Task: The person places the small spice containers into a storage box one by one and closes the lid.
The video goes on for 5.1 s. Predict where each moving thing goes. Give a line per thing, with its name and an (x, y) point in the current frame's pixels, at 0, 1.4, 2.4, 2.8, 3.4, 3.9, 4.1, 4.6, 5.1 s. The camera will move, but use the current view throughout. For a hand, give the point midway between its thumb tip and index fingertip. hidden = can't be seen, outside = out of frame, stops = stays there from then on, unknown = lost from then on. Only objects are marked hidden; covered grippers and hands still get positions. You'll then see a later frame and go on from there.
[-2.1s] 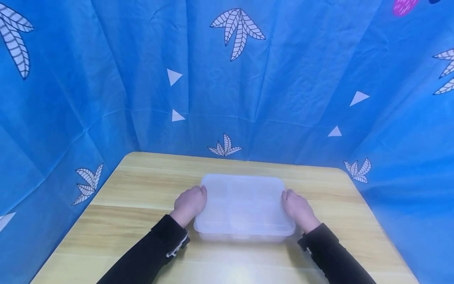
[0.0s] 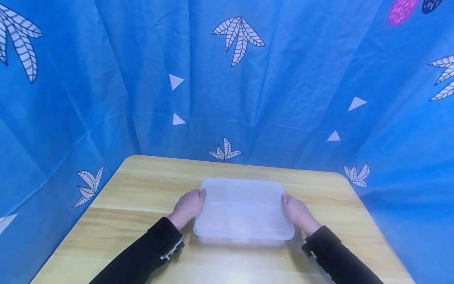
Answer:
left hand: (198, 195) (195, 226) (191, 198) (197, 189) (203, 178) (208, 172) (210, 170) (212, 168) (213, 168)
right hand: (279, 196) (273, 185) (284, 196) (288, 201) (291, 215) (286, 223) (282, 228) (275, 232) (274, 232)

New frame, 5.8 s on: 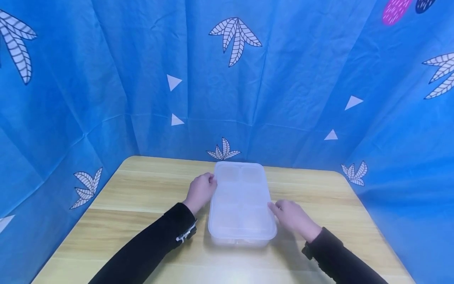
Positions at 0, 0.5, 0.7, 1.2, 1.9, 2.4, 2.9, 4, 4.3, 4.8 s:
left hand: (209, 178) (209, 185) (207, 183) (211, 184) (212, 182) (211, 183) (211, 185) (207, 219) (208, 225) (207, 224)
right hand: (266, 210) (261, 186) (264, 183) (263, 184) (261, 184) (260, 184) (261, 185) (259, 170) (256, 166) (261, 168)

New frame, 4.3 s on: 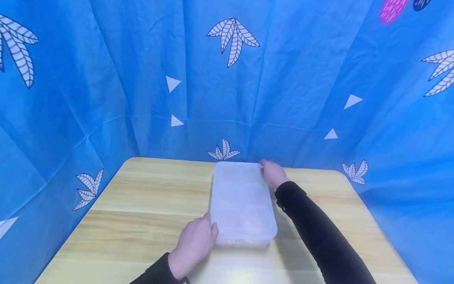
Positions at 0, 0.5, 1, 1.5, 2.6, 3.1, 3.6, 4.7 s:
left hand: (208, 225) (207, 223) (200, 218) (197, 205) (199, 177) (200, 173) (200, 173) (195, 200)
right hand: (256, 166) (261, 167) (270, 174) (280, 188) (288, 208) (287, 214) (286, 215) (282, 203)

